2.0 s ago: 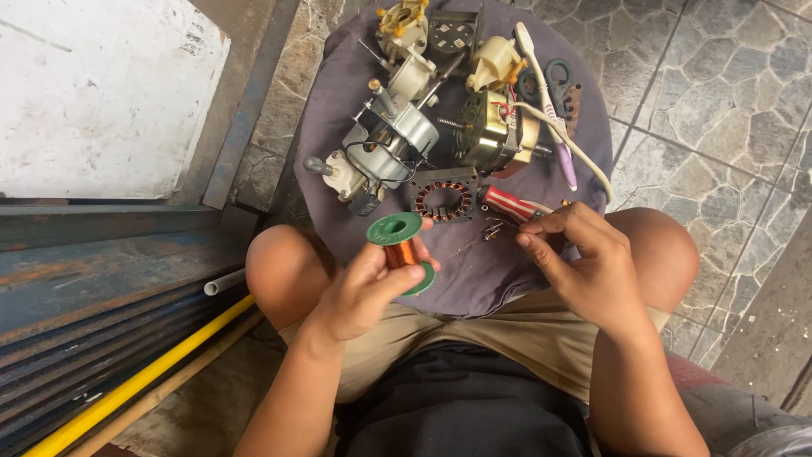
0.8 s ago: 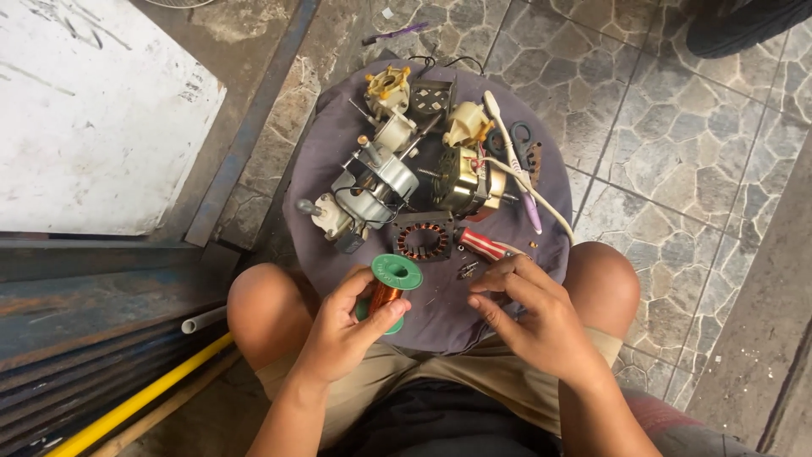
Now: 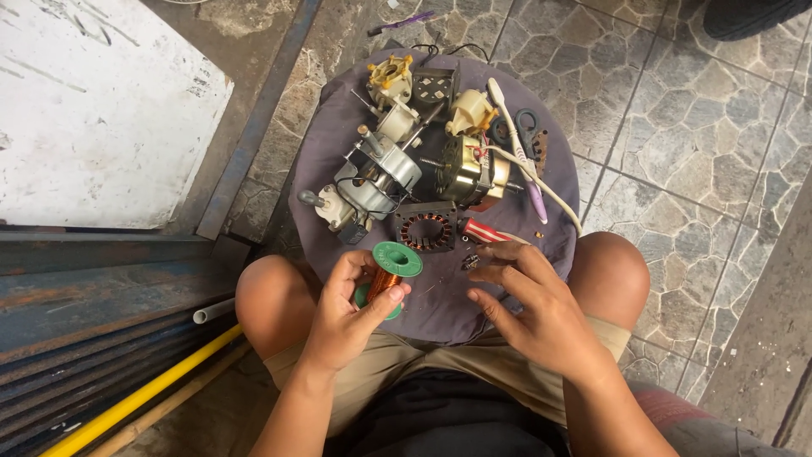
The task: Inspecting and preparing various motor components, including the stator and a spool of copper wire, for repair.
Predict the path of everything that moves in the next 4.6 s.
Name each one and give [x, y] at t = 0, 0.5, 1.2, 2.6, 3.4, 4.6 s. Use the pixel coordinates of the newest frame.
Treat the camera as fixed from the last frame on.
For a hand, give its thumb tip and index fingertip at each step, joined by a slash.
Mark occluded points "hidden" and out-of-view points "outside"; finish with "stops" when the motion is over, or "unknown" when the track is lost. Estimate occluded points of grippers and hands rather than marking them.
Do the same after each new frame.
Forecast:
green spool of copper wire: [386, 281] [380, 276] [381, 275] [394, 274] [391, 273] [376, 245]
left hand: [398, 295]/[389, 264] [391, 292]/[384, 264] [393, 294]/[381, 261] [398, 290]/[396, 265] [398, 289]/[385, 264] [386, 254]/[363, 239]
right hand: [475, 299]/[471, 278] [478, 297]/[475, 278] [472, 295]/[475, 271] [452, 307]/[453, 290] [448, 314]/[449, 294] [422, 293]/[423, 277]

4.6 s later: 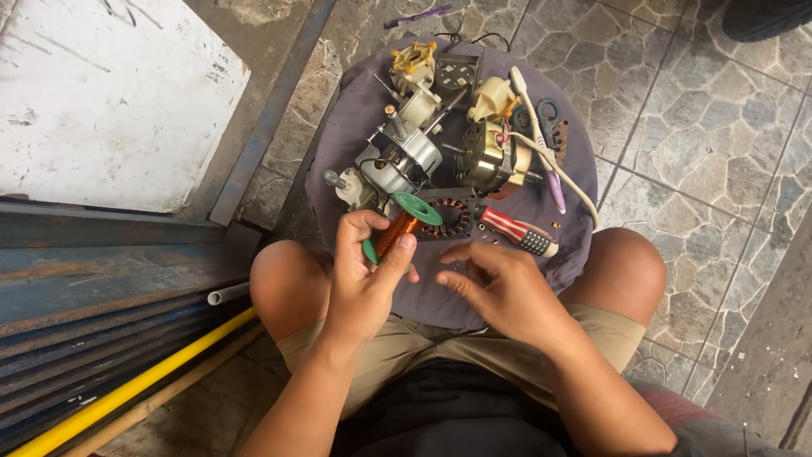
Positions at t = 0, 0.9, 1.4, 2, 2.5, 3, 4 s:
green spool of copper wire: [398, 230] [385, 231] [414, 255] [416, 247] [397, 242] [414, 249] [406, 255]
left hand: [409, 239]/[385, 224] [389, 256]/[376, 218] [396, 277]/[408, 239] [408, 259]/[413, 235] [381, 234]/[395, 218] [432, 265]/[417, 246] [419, 262]/[418, 246]
right hand: [442, 279]/[443, 263] [473, 287]/[486, 203] [462, 239]/[447, 236] [441, 211]/[437, 216] [443, 274]/[442, 265] [473, 231]/[470, 225] [450, 244]/[452, 240]

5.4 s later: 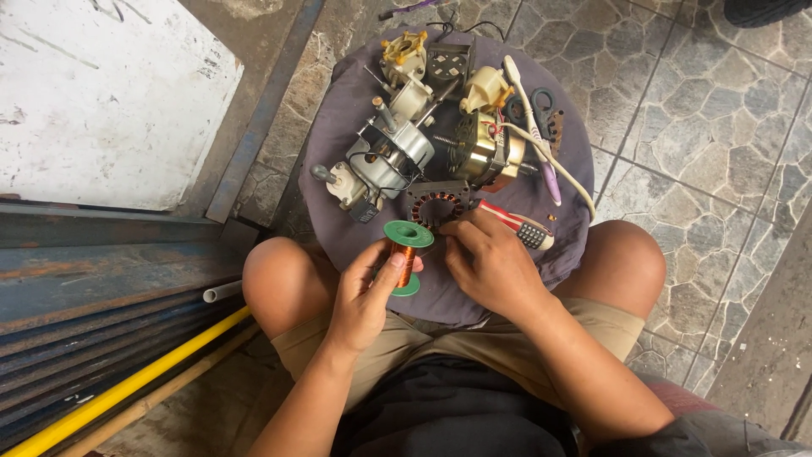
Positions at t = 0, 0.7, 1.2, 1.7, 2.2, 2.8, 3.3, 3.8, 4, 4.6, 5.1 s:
green spool of copper wire: [403, 259] [399, 256] [400, 256] [398, 255] [404, 255] [399, 244] [402, 242] [407, 238] [398, 238] [391, 251] [412, 253]
left hand: [403, 259]/[414, 246] [395, 253]/[408, 241] [396, 253]/[409, 241] [396, 253]/[407, 241] [404, 255]/[415, 241] [404, 246]/[406, 226] [408, 245]/[412, 229] [423, 244]/[410, 221] [413, 244]/[402, 221] [380, 240]/[402, 241] [414, 255]/[428, 247]
right hand: [449, 243]/[444, 237] [440, 238]/[443, 232] [440, 248]/[442, 241] [439, 246]/[441, 239] [444, 247]/[444, 240] [444, 240]/[444, 236] [440, 244]/[436, 239] [441, 238]/[439, 233] [445, 236]/[440, 233] [432, 224]/[432, 222] [438, 232]/[435, 225]

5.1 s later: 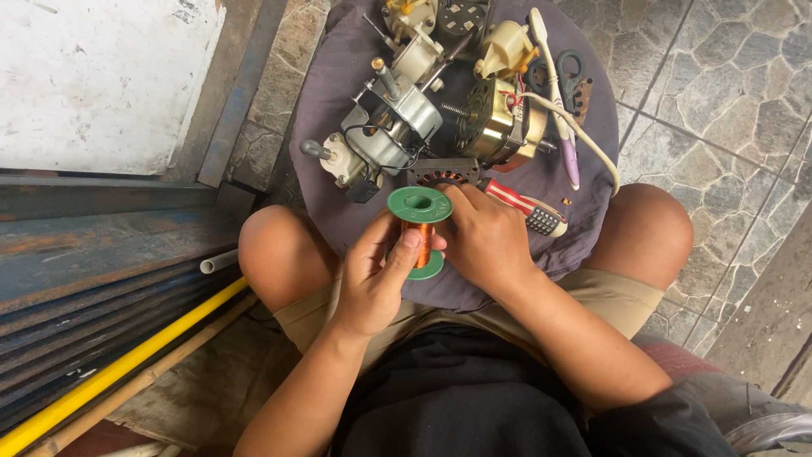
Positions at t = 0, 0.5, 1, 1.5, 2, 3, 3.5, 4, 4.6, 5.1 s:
green spool of copper wire: [417, 234] [399, 233] [393, 225] [399, 227] [403, 226] [406, 220] [397, 245] [396, 239] [382, 229] [389, 230]
left hand: [419, 237]/[435, 226] [385, 224]/[409, 215] [409, 233]/[403, 201] [409, 234]/[399, 203] [408, 231]/[405, 202] [416, 231]/[397, 192] [402, 260]/[409, 214] [388, 240]/[409, 230] [376, 231]/[391, 210] [388, 235]/[397, 211]
right hand: [444, 207]/[441, 200] [439, 193]/[443, 194] [439, 209]/[441, 207] [462, 208]/[465, 204] [439, 202]/[443, 204] [435, 249]/[434, 237] [440, 211]/[443, 205] [434, 196]/[436, 198] [443, 216]/[449, 217] [440, 183]/[447, 194]

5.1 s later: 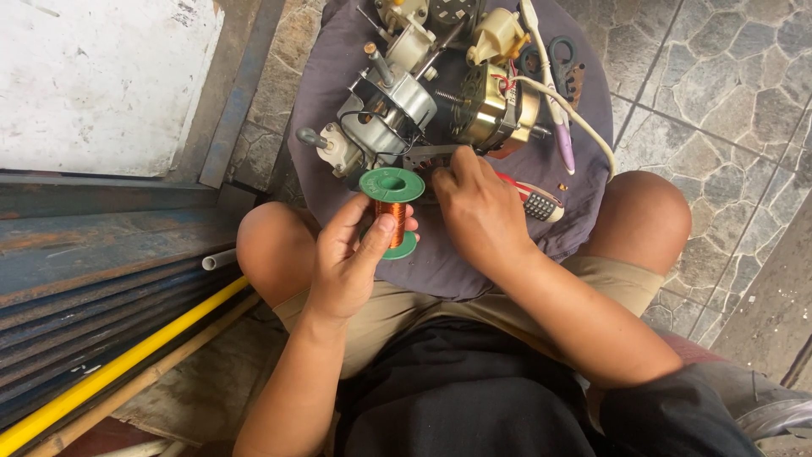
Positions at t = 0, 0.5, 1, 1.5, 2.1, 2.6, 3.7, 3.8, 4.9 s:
green spool of copper wire: [390, 216] [387, 213] [381, 203] [375, 206] stops
left hand: [389, 220]/[398, 198] [389, 217]/[396, 192] [381, 206]/[386, 178] [376, 211]/[382, 182] [373, 207]/[379, 176] [371, 212]/[375, 181] [380, 204]/[384, 179] [379, 205]/[383, 178] [372, 211]/[373, 177]
right hand: [441, 171]/[447, 182] [453, 200]/[468, 199] [438, 195]/[451, 190] [433, 175]/[437, 188] [434, 195]/[451, 177] [432, 171]/[440, 188] [456, 197]/[464, 181] [459, 192]/[466, 180] [431, 171]/[438, 182]

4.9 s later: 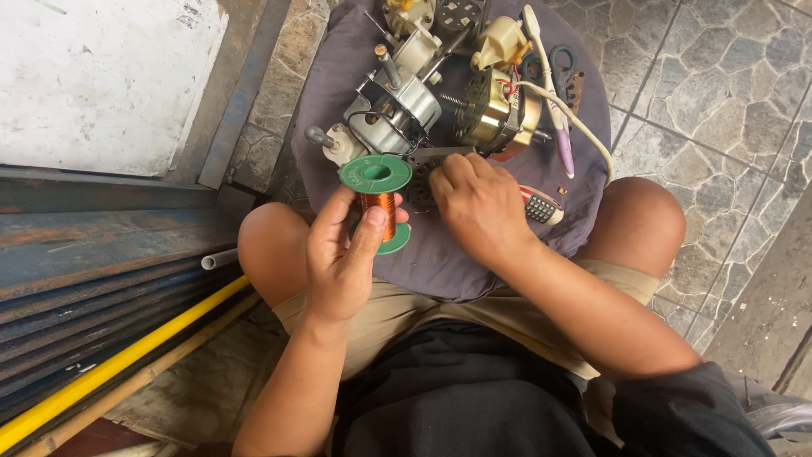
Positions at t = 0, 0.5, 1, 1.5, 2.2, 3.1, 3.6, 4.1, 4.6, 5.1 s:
green spool of copper wire: [377, 207] [392, 202] [395, 242] [413, 165] [413, 160] [394, 186] [403, 200] [392, 193] [394, 183] [399, 183]
left hand: [379, 212]/[380, 179] [406, 216]/[396, 177] [401, 276]/[430, 232] [389, 159]/[418, 120] [400, 163]/[411, 139] [398, 194]/[405, 167] [413, 203]/[413, 183] [401, 193]/[400, 174] [400, 184]/[402, 159] [409, 187]/[411, 163]
right hand: [436, 174]/[442, 185] [486, 250]/[498, 239] [463, 188]/[449, 189] [463, 201]/[451, 207] [452, 201]/[448, 190] [449, 191]/[452, 183] [444, 192]/[442, 192] [451, 177]/[447, 191] [437, 194]/[441, 192] [448, 187]/[453, 190]

